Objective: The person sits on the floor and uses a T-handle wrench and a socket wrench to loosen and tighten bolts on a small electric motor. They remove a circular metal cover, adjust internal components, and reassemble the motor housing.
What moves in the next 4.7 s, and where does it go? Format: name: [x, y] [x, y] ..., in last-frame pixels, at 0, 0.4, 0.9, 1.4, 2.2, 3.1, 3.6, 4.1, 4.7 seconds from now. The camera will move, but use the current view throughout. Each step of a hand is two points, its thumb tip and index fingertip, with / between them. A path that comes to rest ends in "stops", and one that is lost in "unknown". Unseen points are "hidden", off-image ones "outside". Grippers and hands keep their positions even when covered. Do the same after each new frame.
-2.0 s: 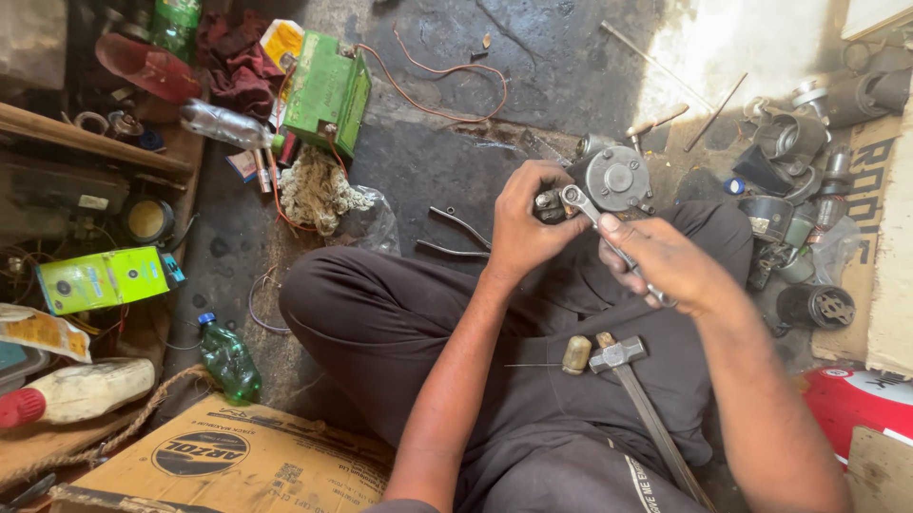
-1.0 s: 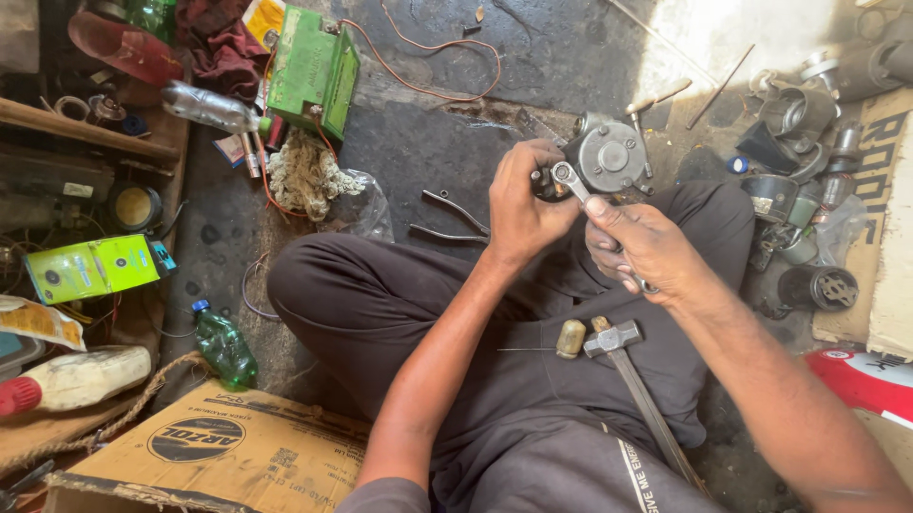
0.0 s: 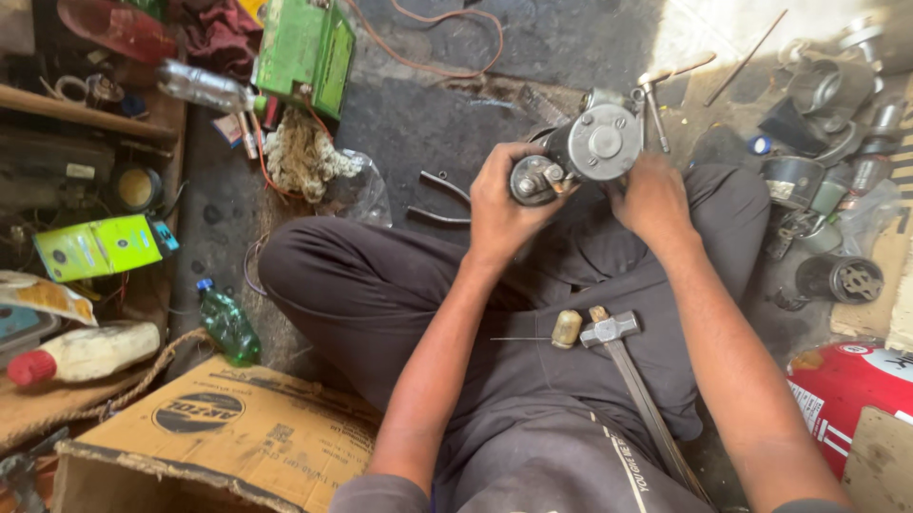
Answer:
starter motor with round silver cover: [582, 150] [585, 149] [585, 148] [586, 149] [578, 150] [601, 152] [601, 147] stops
silver ring wrench: [627, 167] [635, 147] [635, 147] [635, 147] [635, 147] hidden hidden hidden hidden
hacksaw blade with yellow paint: hidden [758, 164] [547, 158] [540, 180] [521, 175] [552, 192] [614, 198] [575, 172] [565, 188]
left hand: [571, 186]/[536, 151] [576, 190]/[542, 156] [578, 191]/[542, 154] [569, 197]/[542, 156] [561, 193]/[534, 159] [581, 196]/[551, 157] [609, 196]/[558, 171] [621, 201]/[568, 162] [611, 199]/[558, 162]
right hand: [607, 181]/[626, 163] [720, 241]/[768, 186] [559, 255]/[569, 198] [571, 269]/[567, 217] [574, 249]/[554, 199] [599, 267]/[578, 217] [635, 325]/[665, 268] [591, 268]/[591, 214] [589, 277]/[589, 231]

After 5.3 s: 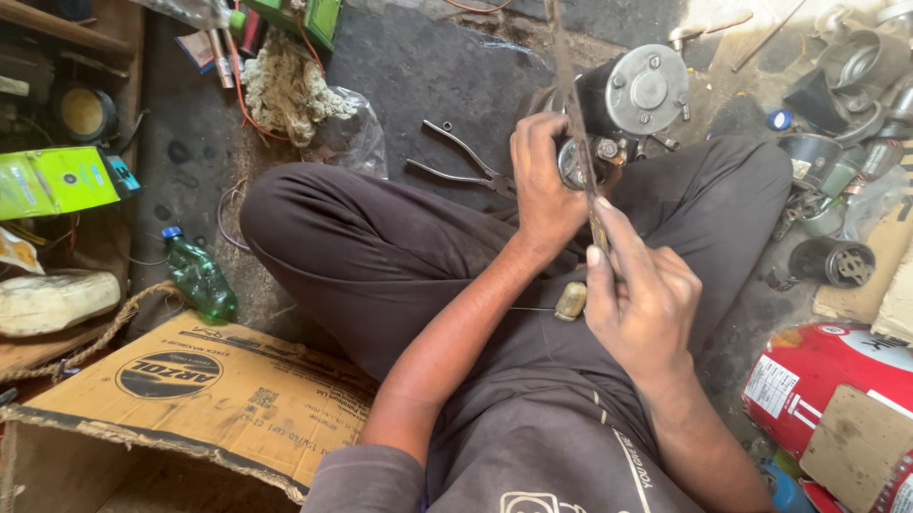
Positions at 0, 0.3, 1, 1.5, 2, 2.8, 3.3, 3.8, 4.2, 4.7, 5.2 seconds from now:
starter motor with round silver cover: [621, 101] [628, 102] [626, 102] [630, 104] [629, 101] [658, 98] stops
hacksaw blade with yellow paint: [582, 150] [584, 143] [579, 153] [588, 146] [578, 157] [585, 114] [585, 92] [588, 101] [586, 101] [600, 115] [589, 107]
left hand: [616, 167]/[569, 122] [622, 168]/[573, 119] [622, 169]/[572, 120] [623, 169]/[576, 122] [621, 171]/[578, 120] [615, 144]/[612, 81] [616, 141]/[619, 78] [614, 137]/[614, 83] [620, 135]/[613, 78] stops
right hand: [597, 250]/[606, 202] [597, 237]/[605, 187] [597, 243]/[603, 194] [602, 241]/[608, 195] [623, 239]/[613, 198] [643, 189]/[626, 146] [633, 164]/[618, 126] [627, 172]/[616, 124] [615, 179]/[611, 127] [610, 176]/[625, 113] [606, 171]/[606, 113]

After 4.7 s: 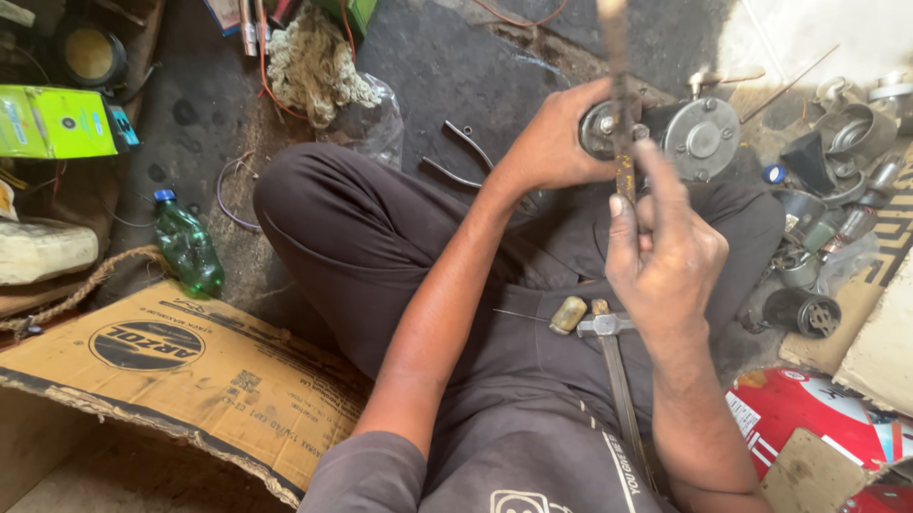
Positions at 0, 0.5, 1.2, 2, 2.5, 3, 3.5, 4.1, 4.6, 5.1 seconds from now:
starter motor with round silver cover: [675, 137] [677, 138] [676, 138] [646, 136] [641, 135] [623, 128] [607, 126] [608, 124] stops
hacksaw blade with yellow paint: [623, 143] [613, 133] [607, 139] [612, 152] [614, 164] [644, 266] [573, 320] [582, 325] [579, 328] [589, 325]
left hand: [630, 168]/[634, 104] [637, 167]/[636, 109] [630, 152]/[628, 102] [609, 168]/[592, 137] [608, 177]/[588, 143] [606, 178]/[586, 144] stops
right hand: [622, 202]/[649, 144] [619, 196]/[631, 141] [607, 189]/[623, 137] [593, 217]/[639, 170] [592, 250]/[630, 210] [620, 328]/[674, 269] [562, 328]/[602, 264] [574, 277]/[625, 222] [572, 269]/[597, 217] [588, 268]/[605, 215]

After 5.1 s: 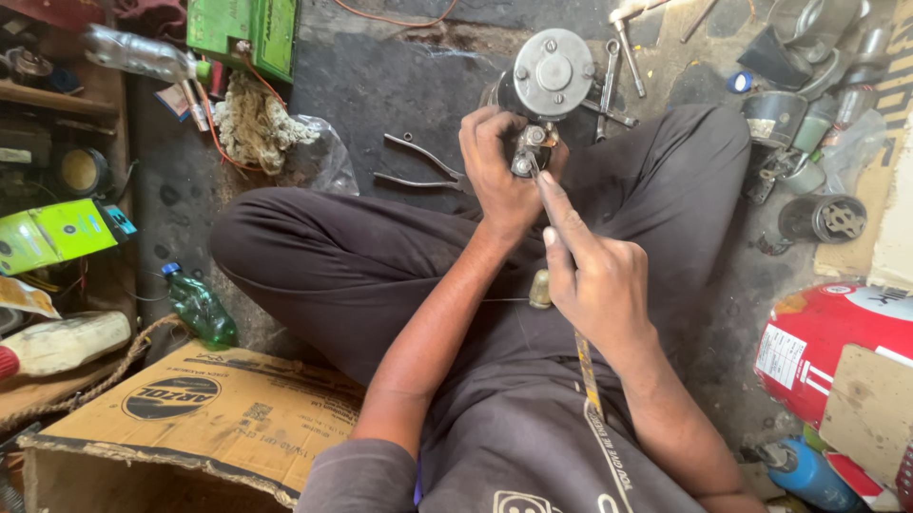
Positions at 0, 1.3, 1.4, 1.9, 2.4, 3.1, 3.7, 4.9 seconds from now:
starter motor with round silver cover: [544, 88] [552, 89] [551, 87] [549, 84] [552, 85] [536, 114] [556, 92] [553, 114]
hacksaw blade with yellow paint: [566, 291] [607, 267] [604, 263] [604, 262] [612, 257] [627, 253] [638, 233] [604, 264]
left hand: [560, 146]/[515, 122] [558, 142]/[521, 118] [559, 142]/[520, 116] [555, 141]/[517, 114] [554, 147]/[517, 111] [509, 157]/[565, 104] [557, 129]/[588, 79] [590, 148]/[587, 76]
right hand: [554, 235]/[549, 179] [571, 222]/[553, 175] [570, 219]/[554, 170] [569, 220]/[550, 169] [577, 219]/[554, 166] [612, 230]/[626, 170] [616, 180]/[639, 118] [610, 180]/[636, 121]

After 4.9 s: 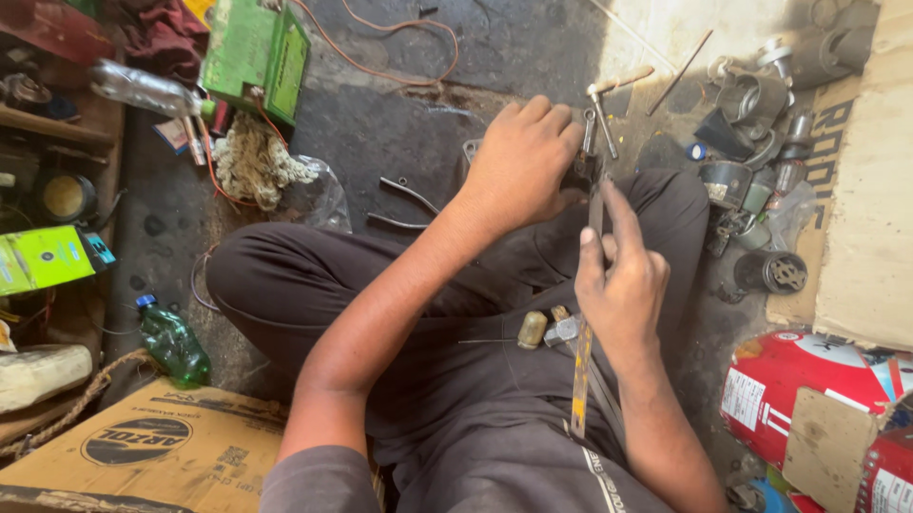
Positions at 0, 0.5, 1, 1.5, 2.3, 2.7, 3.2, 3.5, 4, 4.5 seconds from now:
hacksaw blade with yellow paint: [588, 306] [589, 296] [588, 287] [592, 296] [618, 292] [599, 297] [651, 284] [655, 283] [655, 287] [646, 298]
left hand: [572, 200]/[570, 137] [578, 201]/[571, 143] [578, 200]/[575, 138] [581, 202]/[575, 144] [574, 206]/[581, 151] [575, 215]/[588, 150] [598, 218]/[593, 153] [595, 213]/[595, 153] stops
right hand: [592, 230]/[615, 178] [598, 219]/[618, 167] [597, 218]/[627, 165] [599, 218]/[622, 163] [610, 232]/[619, 178] [602, 248]/[625, 195] [637, 254]/[638, 218] [642, 251]/[634, 213] [639, 255]/[635, 213] [631, 254]/[631, 210]

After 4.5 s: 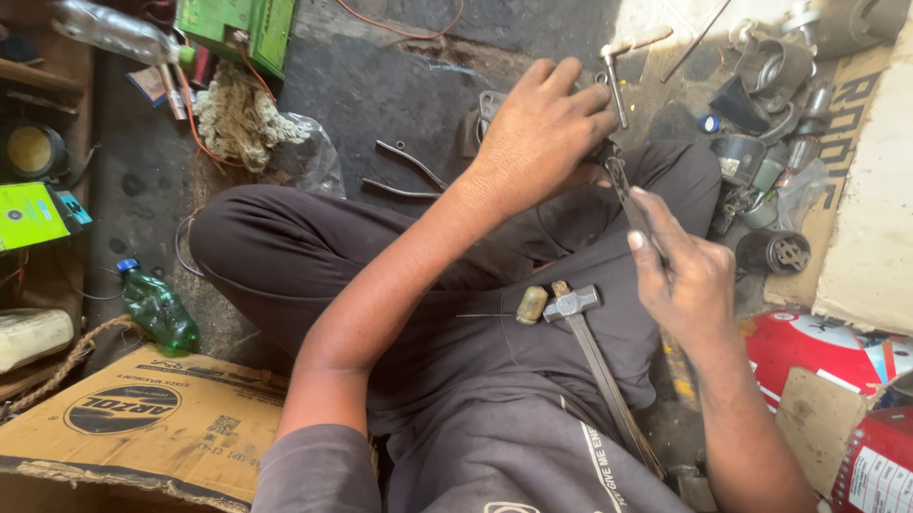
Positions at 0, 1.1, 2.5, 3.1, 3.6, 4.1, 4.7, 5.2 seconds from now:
starter motor with round silver cover: [548, 131] [530, 121] stops
silver ring wrench: [599, 106] [599, 106] [599, 106] [599, 106] [599, 106] [599, 106] [616, 96] [687, 155]
hacksaw blade with yellow paint: [653, 278] [636, 137] [591, 67] stops
small metal nut: [399, 144] [399, 144] hidden [547, 191] [542, 183] hidden hidden [561, 207]
left hand: [597, 180]/[601, 123] [617, 167]/[631, 128] [385, 123]/[382, 119] [558, 200]/[537, 193] [552, 192]/[526, 195] [545, 217]/[555, 180] [546, 200]/[544, 195] [556, 218]/[561, 191]
right hand: [636, 231]/[640, 184] [647, 78]/[673, 36] [574, 166]/[580, 149] [557, 169]/[560, 150] [555, 169]/[557, 150] [609, 96]/[611, 89] [620, 70]/[627, 71] [680, 194]/[694, 134]

